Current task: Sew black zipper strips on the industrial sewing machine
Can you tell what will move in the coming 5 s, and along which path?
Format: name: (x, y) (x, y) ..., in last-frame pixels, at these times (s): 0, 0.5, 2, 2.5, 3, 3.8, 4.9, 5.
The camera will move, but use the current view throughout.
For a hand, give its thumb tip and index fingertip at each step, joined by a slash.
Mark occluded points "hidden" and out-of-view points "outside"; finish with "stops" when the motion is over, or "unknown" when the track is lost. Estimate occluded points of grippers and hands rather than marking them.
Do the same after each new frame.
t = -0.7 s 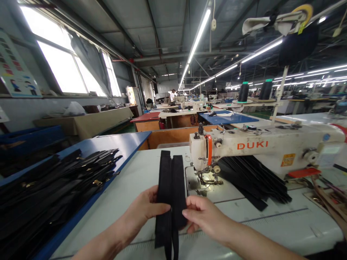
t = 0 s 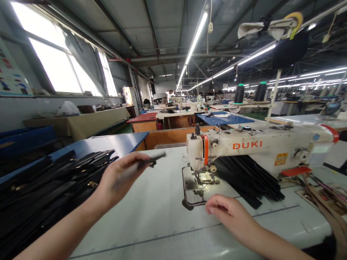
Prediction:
black zipper panel with metal pull: (136, 168) (173, 227) (180, 213) (177, 217) (179, 216) (181, 216) (188, 213) (188, 213)
black fabric strip: hidden hidden (250, 216) (198, 241) (185, 227) (173, 224) (192, 223) (191, 223)
left hand: (148, 171)/(150, 165) (159, 218)/(174, 215) (172, 218)/(177, 198) unknown
right hand: (210, 210)/(208, 215) outside/(181, 239) (256, 213)/(259, 225) (212, 221)/(206, 215) (186, 216)/(191, 233) (185, 242)/(181, 234) (195, 226)/(194, 212) (195, 226)/(194, 211)

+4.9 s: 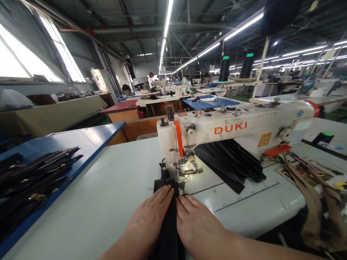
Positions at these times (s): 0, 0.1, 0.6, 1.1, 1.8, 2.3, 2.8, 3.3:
black zipper panel with metal pull: (165, 213) (165, 213) (166, 211) (170, 207) (172, 204) (172, 205) stops
black fabric strip: (170, 224) (169, 224) (171, 220) (174, 216) (176, 212) (176, 212) stops
left hand: (160, 212)/(175, 193) (160, 214)/(175, 193) (164, 208)/(176, 185) (164, 207)/(179, 189) (163, 205)/(181, 190) (163, 205)/(179, 191) (166, 199)/(180, 189) (172, 199)/(180, 189)
right hand: (174, 227)/(173, 210) (173, 227)/(173, 210) (177, 217)/(172, 203) (179, 225)/(175, 211) (176, 217)/(176, 209) (176, 217)/(177, 211) (181, 215)/(182, 212) (179, 211)/(181, 212)

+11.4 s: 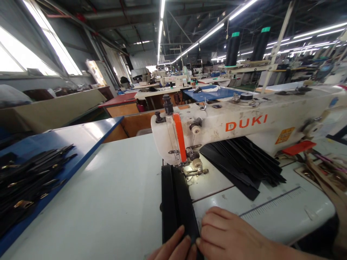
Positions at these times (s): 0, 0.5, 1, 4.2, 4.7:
black zipper panel with metal pull: (170, 206) (168, 179) (167, 169) hidden hidden
black fabric strip: (185, 204) (181, 182) (179, 173) hidden hidden
black zipper panel with metal pull: hidden hidden hidden outside (112, 212)
right hand: (200, 247)/(200, 247) (193, 203)/(194, 205) (192, 189)/(190, 189) unknown

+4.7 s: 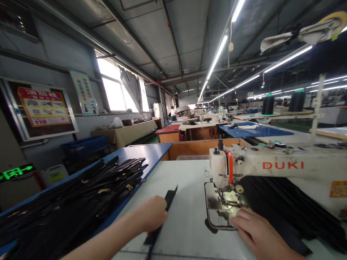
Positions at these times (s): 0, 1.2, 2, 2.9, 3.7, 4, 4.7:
black zipper panel with metal pull: (160, 217) (207, 219) (210, 214) (213, 215) (214, 207) stops
black fabric strip: hidden hidden (273, 213) (306, 233) hidden hidden (193, 224)
left hand: (167, 212)/(161, 212) (215, 241)/(213, 211) (215, 221)/(211, 201) (210, 219)/(214, 208) unknown
right hand: (240, 225)/(234, 233) (239, 224)/(232, 230) (292, 237)/(280, 220) outside unknown

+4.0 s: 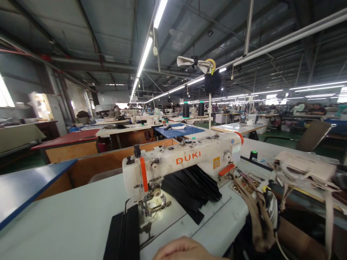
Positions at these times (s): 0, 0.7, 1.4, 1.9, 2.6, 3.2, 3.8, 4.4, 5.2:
black zipper panel with metal pull: (122, 238) (122, 238) (113, 259) outside outside outside outside outside outside

